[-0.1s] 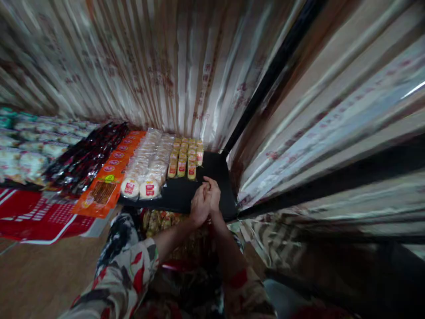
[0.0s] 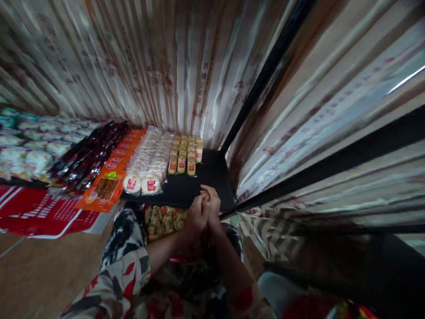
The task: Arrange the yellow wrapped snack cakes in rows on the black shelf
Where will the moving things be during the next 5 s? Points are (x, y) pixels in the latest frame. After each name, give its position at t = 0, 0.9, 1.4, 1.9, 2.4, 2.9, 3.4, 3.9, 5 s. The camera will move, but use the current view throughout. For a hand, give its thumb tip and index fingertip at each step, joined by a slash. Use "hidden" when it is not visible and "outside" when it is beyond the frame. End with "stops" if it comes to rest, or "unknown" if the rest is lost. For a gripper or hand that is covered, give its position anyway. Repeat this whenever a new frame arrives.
yellow wrapped snack cake: hidden hidden (182, 214) (187, 224) (195, 217) (209, 190) (206, 163) (200, 160) (198, 161)
right hand: (206, 197)/(200, 189) (196, 217)/(192, 212) (194, 216)/(191, 211) unknown

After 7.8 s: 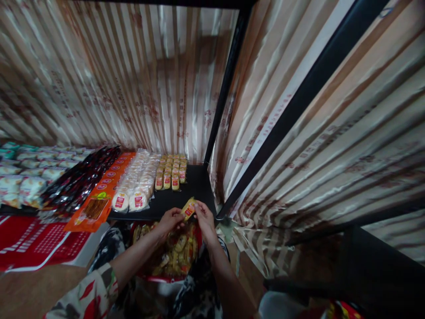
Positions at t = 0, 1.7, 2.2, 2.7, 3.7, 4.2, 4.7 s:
yellow wrapped snack cake: (189, 209) (194, 162) (190, 161) stops
right hand: (196, 205)/(194, 202) (194, 164)/(197, 164) (192, 164)/(192, 164) (194, 170)/(193, 166) (181, 225)/(176, 223) (180, 240)/(176, 237) (176, 235)/(178, 232)

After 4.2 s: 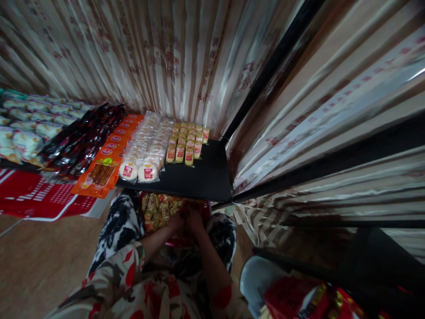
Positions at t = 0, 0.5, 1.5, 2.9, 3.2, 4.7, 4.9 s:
yellow wrapped snack cake: hidden (184, 209) (199, 205) (217, 156) (220, 141) (213, 136) (213, 136)
right hand: (189, 213)/(185, 209) (187, 210)/(188, 207) (207, 199)/(203, 202) (216, 163)/(217, 160) (220, 149)/(222, 147) (217, 151)/(218, 147) (215, 165)/(215, 158)

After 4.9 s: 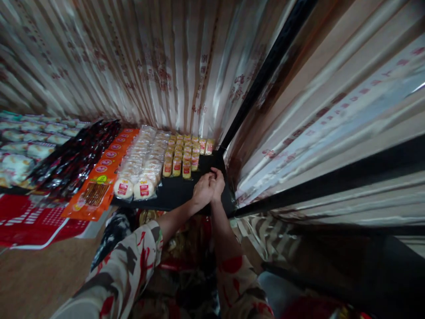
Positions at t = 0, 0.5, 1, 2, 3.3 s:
yellow wrapped snack cake: hidden hidden hidden (175, 228) (201, 190)
left hand: (212, 181)/(215, 176) (191, 230)/(195, 228) (178, 234)/(177, 232) (171, 232)/(169, 221) (197, 193)/(201, 182)
right hand: (212, 178)/(212, 170) (193, 226)/(186, 221) (187, 227)/(184, 220) (185, 232)/(182, 222) (203, 198)/(203, 192)

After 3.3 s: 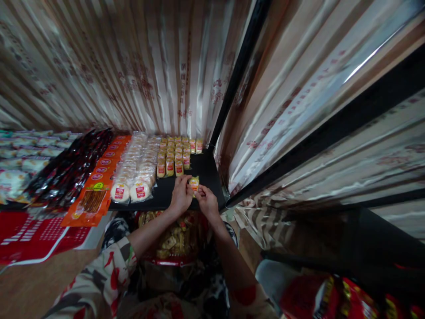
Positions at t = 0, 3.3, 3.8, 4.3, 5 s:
yellow wrapped snack cake: (193, 185) (194, 149) stops
left hand: (189, 188)/(192, 178) (183, 228)/(182, 229) (187, 225)/(188, 227) unknown
right hand: (196, 192)/(196, 187) (187, 219)/(184, 215) unknown

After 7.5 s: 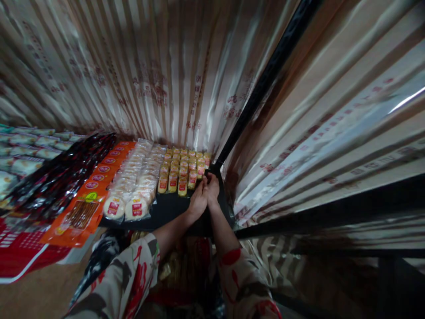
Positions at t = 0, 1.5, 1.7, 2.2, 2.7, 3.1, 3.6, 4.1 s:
yellow wrapped snack cake: hidden hidden (187, 258) (187, 255) (193, 236) (207, 208) (207, 180) (202, 176)
left hand: (205, 188)/(205, 182) (182, 274)/(185, 266) (185, 274)/(190, 256) (186, 264)/(186, 255) (190, 241)/(194, 235) (199, 218)/(199, 208) (207, 197)/(210, 188) (203, 190)/(204, 183)
right hand: (206, 178)/(207, 175) (192, 267)/(190, 265) (192, 261)/(190, 260) (193, 252)/(194, 244) (196, 243)/(196, 236) (209, 215)/(209, 210) (210, 187)/(209, 184) (206, 183)/(206, 180)

